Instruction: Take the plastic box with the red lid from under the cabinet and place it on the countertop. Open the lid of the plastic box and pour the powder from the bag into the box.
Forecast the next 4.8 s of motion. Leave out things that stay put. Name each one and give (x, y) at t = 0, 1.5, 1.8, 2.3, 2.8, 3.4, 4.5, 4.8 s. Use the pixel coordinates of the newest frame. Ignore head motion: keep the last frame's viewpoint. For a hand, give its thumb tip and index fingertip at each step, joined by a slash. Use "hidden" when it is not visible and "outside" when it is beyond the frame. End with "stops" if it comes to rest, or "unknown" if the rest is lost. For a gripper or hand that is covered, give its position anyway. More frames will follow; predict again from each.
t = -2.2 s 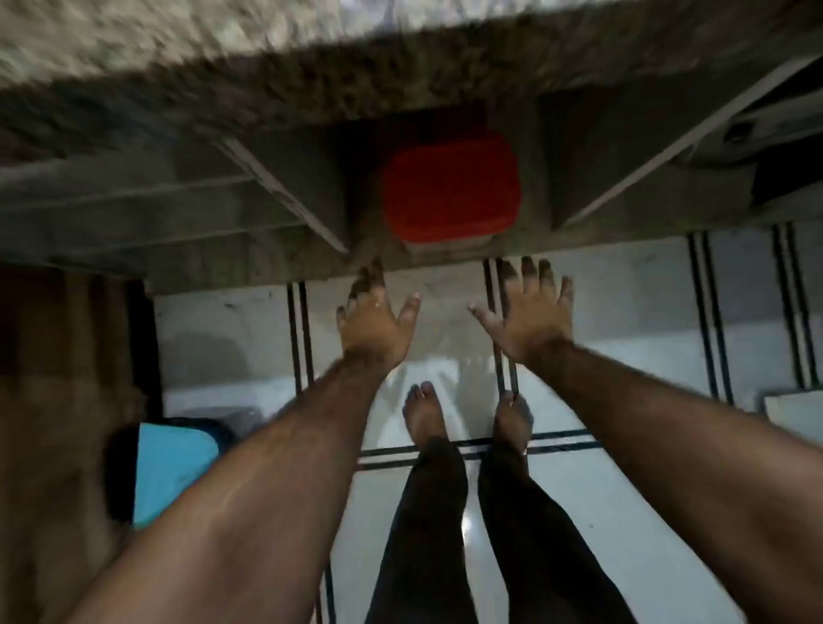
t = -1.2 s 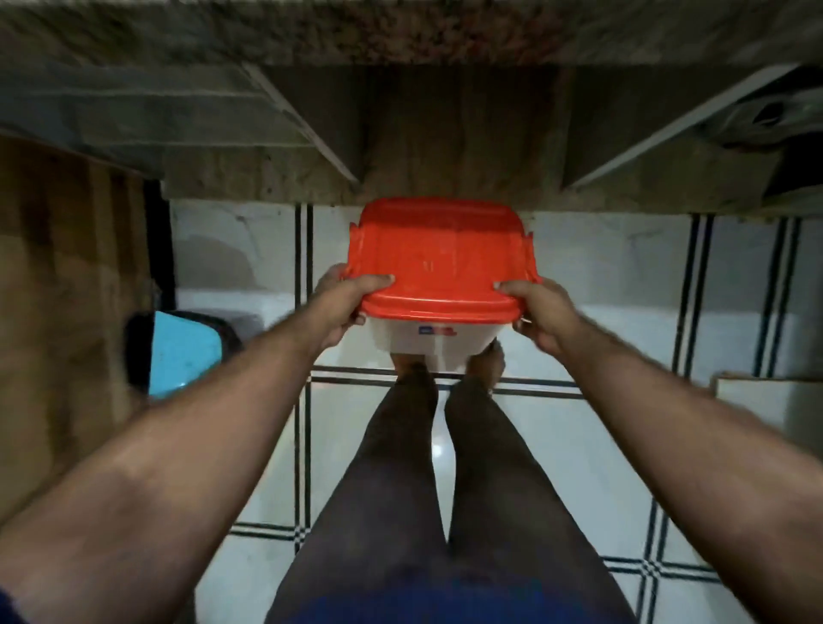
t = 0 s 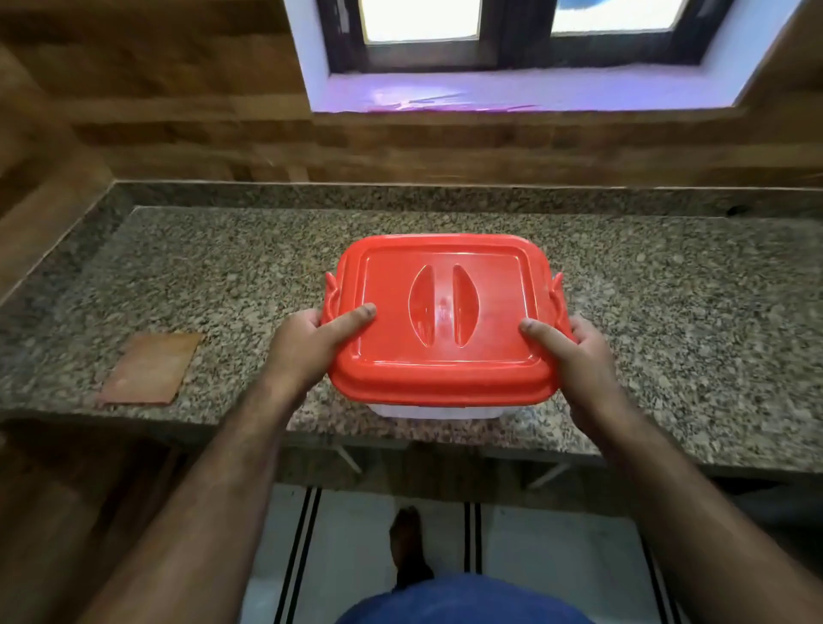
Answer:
translucent plastic box: (437, 410) (460, 251) stops
red plastic lid: (444, 315) (450, 230) (453, 214) (540, 127) (625, 147) (592, 294) hidden hidden
left hand: (370, 310)/(361, 325) (343, 214)/(368, 234) (338, 210)/(364, 230) (453, 256)/(437, 234) (487, 307)/(457, 299) (492, 304)/(464, 294) (134, 24)/(122, 9) outside
right hand: (525, 324)/(530, 319) (520, 231)/(538, 237) (518, 216)/(548, 208) (604, 147)/(622, 135) (634, 210)/(645, 184) (587, 364)/(578, 342) outside/(198, 5) outside

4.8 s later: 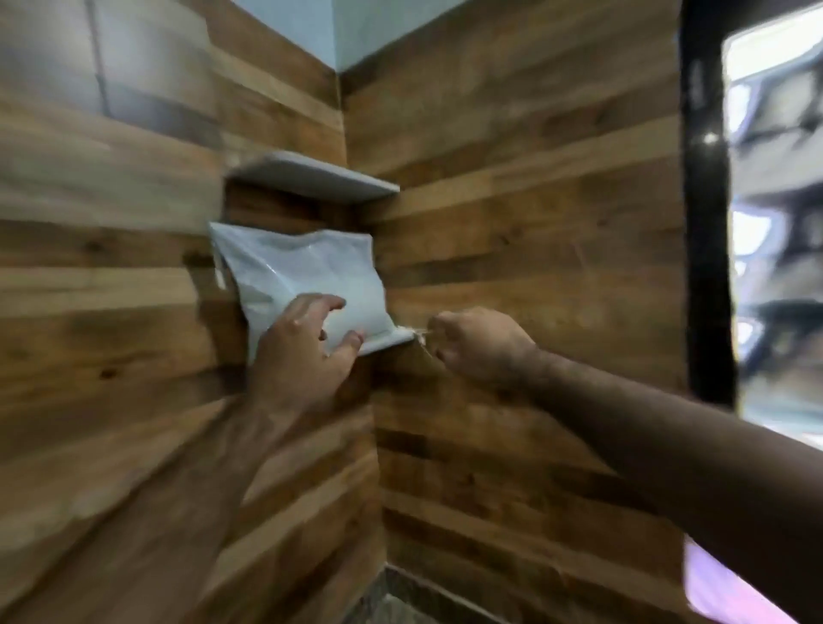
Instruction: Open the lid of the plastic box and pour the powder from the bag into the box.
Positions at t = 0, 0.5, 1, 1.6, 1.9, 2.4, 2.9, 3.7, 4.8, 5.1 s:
white zip bag: (312, 286) (311, 312) (309, 298) (445, 444) outside outside outside outside outside outside
left hand: (363, 329)/(346, 303) (261, 235)/(241, 236) (264, 214)/(264, 218) (395, 296)/(391, 318) outside outside outside unknown
right hand: (435, 347)/(429, 332) (334, 250)/(326, 229) (352, 233)/(353, 232) (474, 317)/(467, 321) (607, 574)/(587, 569) outside outside outside outside outside

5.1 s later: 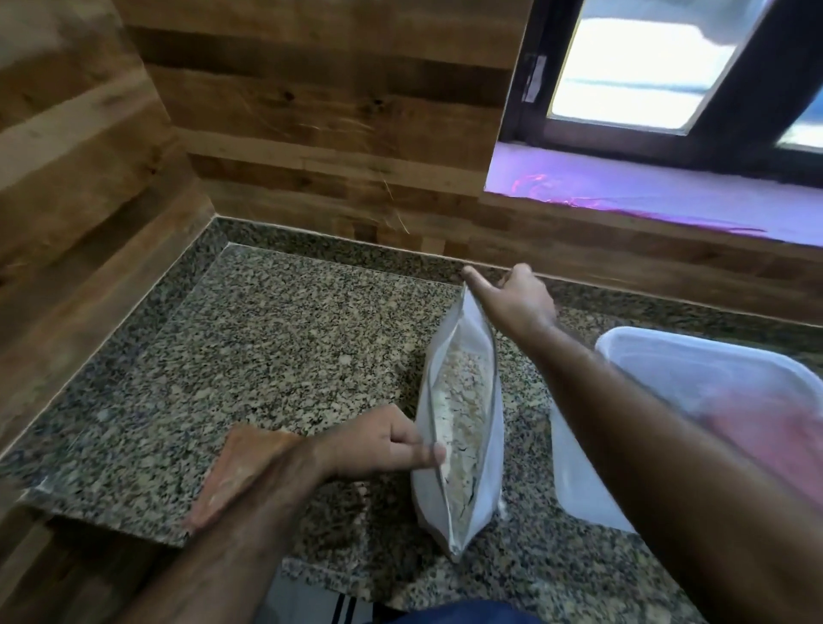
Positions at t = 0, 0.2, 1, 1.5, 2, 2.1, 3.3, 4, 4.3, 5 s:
white zip bag: (459, 422) (458, 428) (452, 430) (448, 307) (501, 175) (502, 174) (806, 302) outside outside outside
left hand: (452, 450)/(391, 463) (415, 363)/(403, 419) (419, 365)/(405, 418) (356, 185)/(371, 232) (343, 137)/(365, 136) (360, 98)/(372, 117) outside/(746, 77) outside outside outside
right hand: (464, 264)/(501, 289) (446, 319)/(490, 364) (454, 352)/(477, 370) (445, 216)/(492, 241) (529, 19)/(573, 77) (569, 63)/(620, 112) (808, 288)/(767, 298) (793, 359)/(767, 345) (806, 379)/(767, 385) outside

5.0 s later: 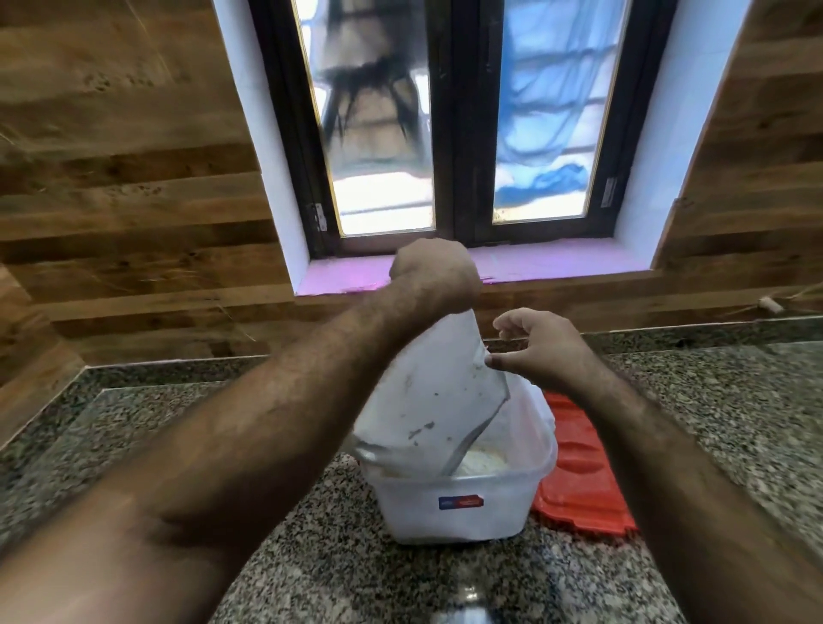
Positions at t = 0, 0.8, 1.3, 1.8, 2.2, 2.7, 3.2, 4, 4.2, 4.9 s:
left hand: (464, 275)/(443, 285) (486, 263)/(456, 288) (353, 302)/(330, 327) (297, 331)/(312, 350) (320, 306)/(323, 341) (344, 282)/(331, 324) (341, 292)/(336, 337) (296, 300)/(349, 334) (272, 312)/(309, 303) (407, 334)/(377, 305)
right hand: (484, 361)/(494, 330) (474, 328)/(481, 345) (495, 341)/(493, 357) (504, 361)/(494, 367) (527, 371)/(516, 356) (473, 346)/(485, 309) (468, 366)/(465, 334) (449, 327)/(446, 333) (449, 326)/(445, 327) (447, 332)/(443, 336)

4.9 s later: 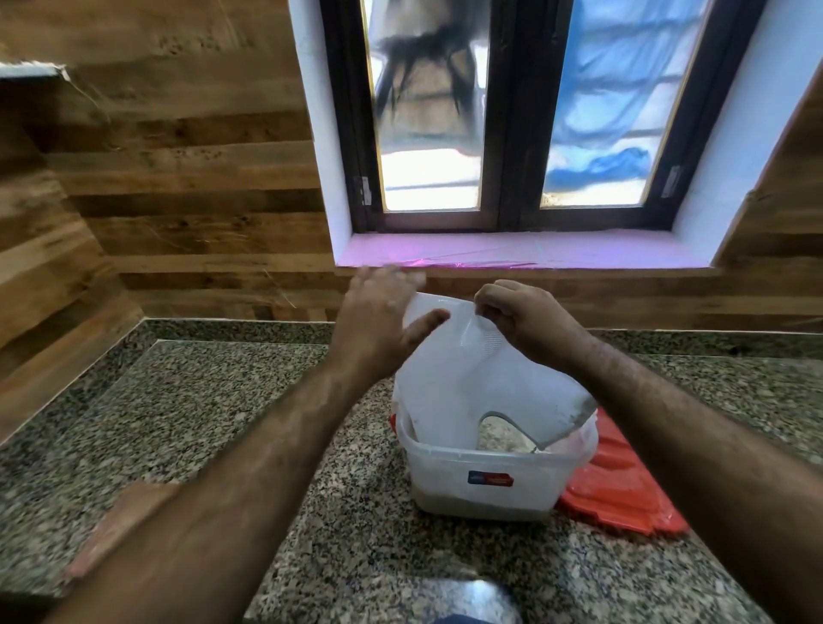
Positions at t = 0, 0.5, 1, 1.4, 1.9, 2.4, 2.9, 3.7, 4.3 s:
white zip bag: (478, 373) (463, 355) (463, 359) (456, 354) (451, 349) (462, 350) (494, 365) (454, 353) (470, 363)
left hand: (446, 306)/(417, 277) (430, 271)/(394, 294) (421, 278)/(389, 302) (412, 276)/(381, 303) (406, 266)/(375, 295) (422, 256)/(388, 281) (500, 310)/(476, 242) (449, 273)/(399, 289) (433, 289)/(386, 288)
right hand: (485, 309)/(481, 313) (524, 294)/(536, 260) (515, 306)/(530, 260) (507, 315)/(527, 260) (507, 299)/(524, 259) (513, 295)/(517, 302) (542, 292)/(543, 299) (537, 285)/(571, 318) (576, 263)/(597, 302)

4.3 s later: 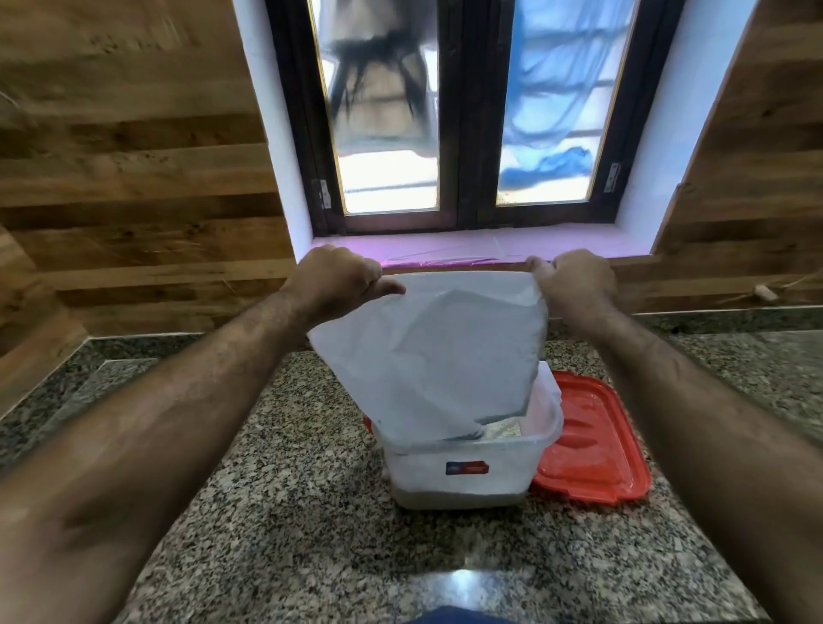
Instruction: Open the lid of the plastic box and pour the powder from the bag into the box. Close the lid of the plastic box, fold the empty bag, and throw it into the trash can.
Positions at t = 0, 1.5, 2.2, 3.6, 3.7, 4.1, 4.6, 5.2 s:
white zip bag: (440, 356) (413, 338) (382, 320) (309, 497) (306, 497) (299, 508) stops
left hand: (400, 286)/(352, 288) (404, 285)/(384, 297) (329, 280)/(326, 297) (217, 454)/(219, 439) (230, 441)/(233, 417) (261, 466)/(265, 414) (265, 461)/(271, 395) (263, 441)/(284, 373)
right hand: (533, 254)/(553, 290) (541, 208)/(519, 260) (477, 244)/(501, 259) (323, 453)/(347, 436) (312, 449)/(343, 420) (230, 532)/(257, 455) (240, 545)/(267, 450) (262, 506)/(296, 440)

